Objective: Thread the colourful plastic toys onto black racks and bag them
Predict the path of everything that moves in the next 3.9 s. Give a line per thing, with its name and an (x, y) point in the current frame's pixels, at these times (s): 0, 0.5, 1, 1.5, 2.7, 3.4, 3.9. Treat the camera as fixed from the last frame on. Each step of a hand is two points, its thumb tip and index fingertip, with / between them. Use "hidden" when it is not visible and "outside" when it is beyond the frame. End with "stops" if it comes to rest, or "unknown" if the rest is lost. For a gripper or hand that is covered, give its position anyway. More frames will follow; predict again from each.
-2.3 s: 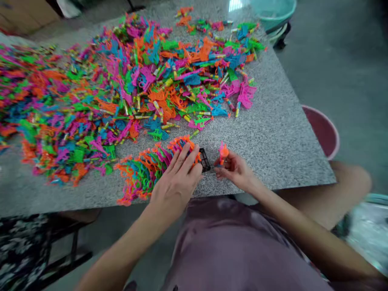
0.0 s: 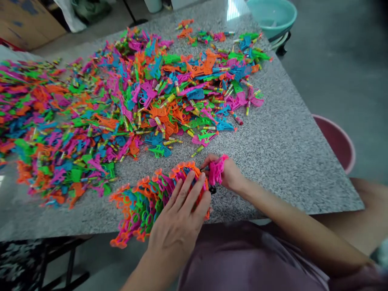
black rack filled with colourful toys: (162, 202) (161, 201) (158, 201) (160, 197) (154, 199) (163, 201) (162, 201)
pink toy guns: (216, 170) (210, 172) (201, 171) (202, 173) (197, 173) (202, 170) (201, 169)
green and pink toy guns: (202, 139) (202, 139) (203, 136) (235, 156) hidden hidden hidden
blue toy gun: (224, 125) (224, 125) (224, 125) (224, 125) (229, 115) (239, 149) (210, 172)
left hand: (202, 208)/(210, 190) (198, 207)/(208, 188) (199, 203)/(209, 188) (202, 206)/(210, 190) (206, 207)/(215, 186) stops
right hand: (206, 172)/(203, 171) (205, 173)/(201, 170) (199, 163)/(192, 156) (248, 159)/(246, 160) (228, 130)/(220, 121) (238, 160)/(240, 159) (213, 172)/(206, 169)

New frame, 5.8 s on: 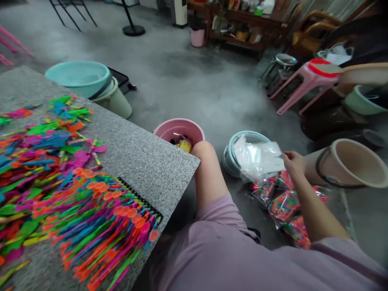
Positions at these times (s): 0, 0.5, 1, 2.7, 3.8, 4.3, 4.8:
black rack filled with colourful toys: (100, 220) (100, 220) (100, 220) (100, 220) hidden outside (152, 285)
clear plastic bag: (267, 158) (254, 153) (201, 136) outside hidden (46, 229) (106, 227)

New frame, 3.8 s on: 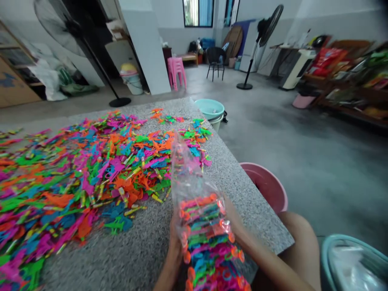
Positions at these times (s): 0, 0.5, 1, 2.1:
clear plastic bag: hidden (203, 204) (212, 228) (220, 264)

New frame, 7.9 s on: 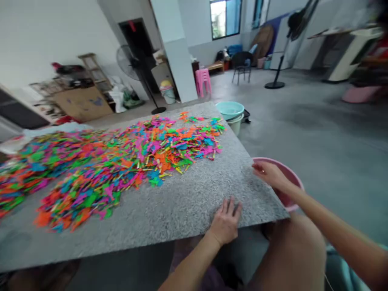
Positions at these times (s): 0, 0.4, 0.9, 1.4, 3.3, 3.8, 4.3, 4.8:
black rack with yellow label: hidden hidden hidden hidden hidden (268, 152) (234, 197) (223, 225)
heap of loose colourful toy guns: (185, 145) (185, 145) (185, 145) (185, 150) (190, 167) stops
left hand: (233, 226)/(239, 204) (236, 234)/(234, 206) (158, 184)/(145, 174) (161, 187)/(152, 177) unknown

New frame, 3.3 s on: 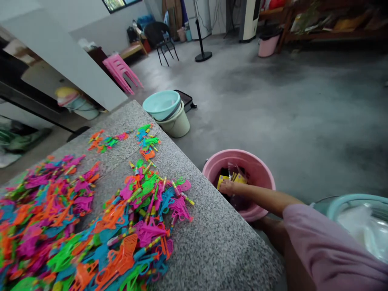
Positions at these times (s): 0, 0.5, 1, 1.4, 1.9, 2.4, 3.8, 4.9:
black rack with yellow label: hidden (227, 170) outside outside outside hidden outside outside
orange and green toy guns: hidden hidden hidden hidden hidden hidden (200, 250) outside

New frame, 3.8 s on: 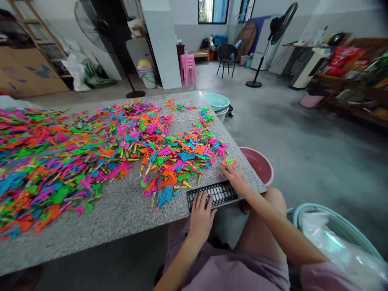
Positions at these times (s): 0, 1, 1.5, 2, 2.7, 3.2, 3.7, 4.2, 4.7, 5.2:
black rack with yellow label: (212, 196) (226, 187) (227, 187) (228, 188) (230, 190) (229, 190) (226, 188) stops
orange and green toy guns: (229, 162) (220, 191) (219, 198) (209, 192) (207, 194) (205, 195) (204, 195) (201, 200) (202, 200) (198, 195)
blue and green toy guns: hidden (233, 166) (233, 166) (233, 166) (233, 166) (233, 166) (230, 165) (219, 182) (201, 190) (199, 187)
left hand: (215, 208)/(214, 195) (234, 215)/(232, 205) (220, 206)/(223, 203) unknown
right hand: (228, 174)/(221, 173) (208, 198)/(212, 200) (207, 200)/(214, 200) (206, 203)/(208, 200) (221, 193)/(210, 188) (219, 193)/(210, 186) (233, 171)/(221, 164) (217, 182)/(214, 178) (204, 192)/(198, 183) (199, 191)/(197, 187)

